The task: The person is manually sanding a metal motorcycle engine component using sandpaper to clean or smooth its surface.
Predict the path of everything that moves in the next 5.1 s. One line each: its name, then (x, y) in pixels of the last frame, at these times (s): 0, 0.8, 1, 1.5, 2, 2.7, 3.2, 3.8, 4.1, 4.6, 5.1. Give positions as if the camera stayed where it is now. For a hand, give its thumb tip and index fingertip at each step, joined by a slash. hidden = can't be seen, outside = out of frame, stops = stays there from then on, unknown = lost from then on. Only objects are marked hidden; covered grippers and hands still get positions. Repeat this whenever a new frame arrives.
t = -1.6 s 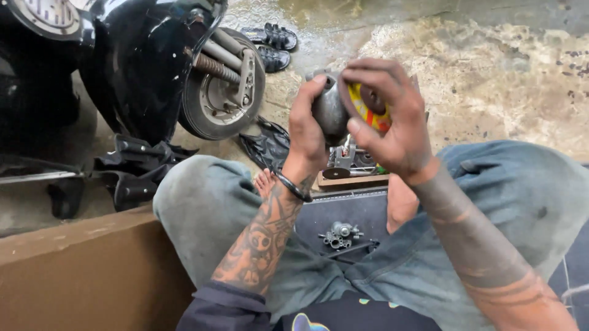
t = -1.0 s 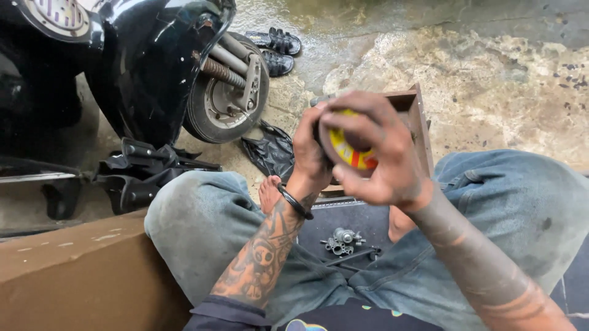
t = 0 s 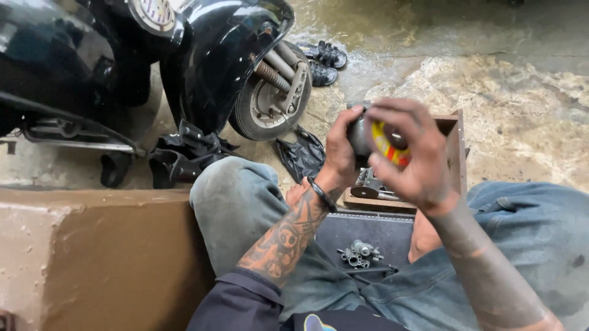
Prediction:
abrasive disc with yellow and red label: (391, 138) (388, 146) (393, 136) (397, 136) (403, 129) (395, 134) (390, 144) (404, 127) (401, 132) (400, 134) (396, 135)
right hand: (369, 159)/(371, 114) (363, 172)/(362, 125) (373, 152)/(375, 109) (374, 152)/(380, 108) (384, 143)/(386, 102) (374, 148)/(375, 106) (367, 166)/(368, 119) (383, 143)/(386, 104) (382, 144)/(384, 105) (380, 151)/(384, 108) (375, 149)/(379, 109)

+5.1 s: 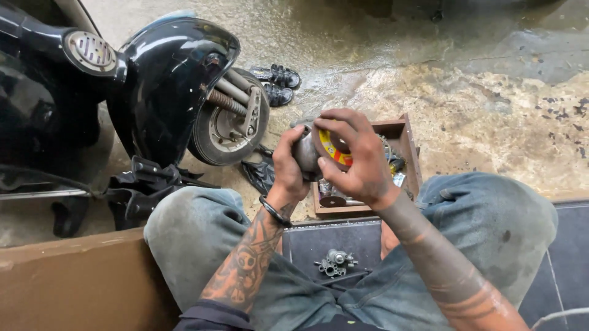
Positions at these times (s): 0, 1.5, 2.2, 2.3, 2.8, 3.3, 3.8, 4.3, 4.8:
rounded grey metal engine part: (306, 153) (284, 148) (299, 163) (298, 162) (335, 182) (322, 204) (317, 199) (316, 161) (318, 186)
abrasive disc with yellow and red label: (336, 145) (320, 153) (343, 169) (338, 188) (375, 195) (359, 224) (340, 233) (342, 160) (338, 178)
left hand: (300, 123)/(309, 136) (287, 133)/(306, 127) (297, 138)/(312, 141) (301, 142)/(315, 146) (339, 160)/(345, 177) (324, 185)/(330, 196) (316, 182)/(322, 195) (314, 143)/(317, 155) (315, 172)/(319, 179)
right hand: (320, 161)/(317, 123) (304, 178)/(307, 134) (323, 187)/(326, 142) (316, 210)/(317, 164) (360, 202)/(367, 163) (339, 240)/(343, 198) (319, 258)/(316, 214) (326, 175)/(324, 140) (325, 186)/(323, 162)

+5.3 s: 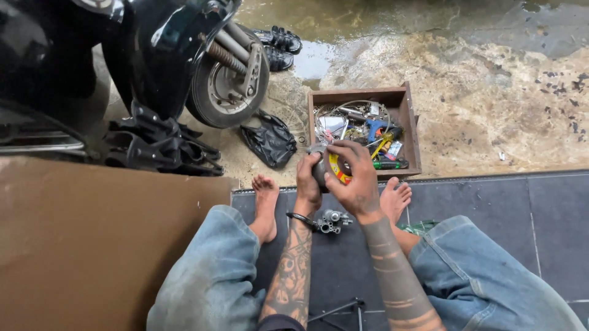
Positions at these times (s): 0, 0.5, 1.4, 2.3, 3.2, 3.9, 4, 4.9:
rounded grey metal engine part: (319, 165) (315, 184) (309, 257) (330, 285) (306, 246) (317, 237) (308, 242) (320, 240)
abrasive disc with yellow and red label: (341, 165) (336, 205) outside outside (321, 307) (334, 271) (324, 287) (340, 269)
left hand: (317, 154)/(325, 160) (324, 171)/(335, 181) (310, 230)/(323, 238) (322, 255)/(335, 260) (309, 223)/(323, 226) (305, 216)/(313, 220) (308, 216)/(316, 228) (310, 225)/(317, 228)
right hand: (326, 178)/(328, 149) (320, 218)/(320, 183) outside/(312, 327) outside/(340, 313) (307, 330)/(298, 288) (318, 285)/(316, 245) (310, 314)/(304, 271) (326, 285)/(323, 244)

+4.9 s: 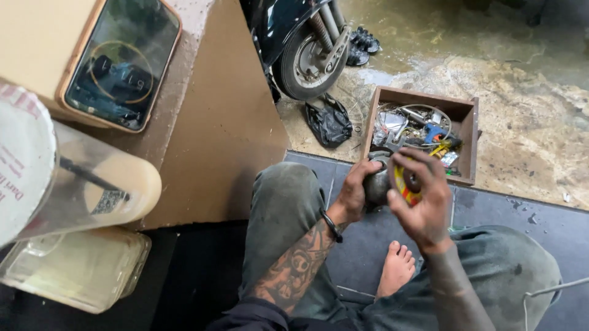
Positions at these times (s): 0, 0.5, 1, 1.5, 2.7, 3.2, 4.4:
rounded grey metal engine part: (376, 182) (377, 183) (375, 184) (374, 183) (367, 180) (351, 177) (339, 239)
abrasive disc with yellow and red label: (407, 180) (409, 183) (406, 183) (403, 187) (398, 191) (417, 197) (430, 151)
left hand: (373, 163)/(376, 173) (374, 162)/(373, 171) (375, 164)/(375, 173) (375, 161)/(376, 170) (368, 163)/(374, 171) (350, 157)/(352, 165) (347, 253)/(348, 240)
right hand: (390, 191)/(396, 157) (389, 195)/(396, 160) (389, 192)/(394, 156) (385, 201)/(391, 162) (378, 205)/(388, 168) (440, 184)/(423, 193) (464, 182)/(460, 182)

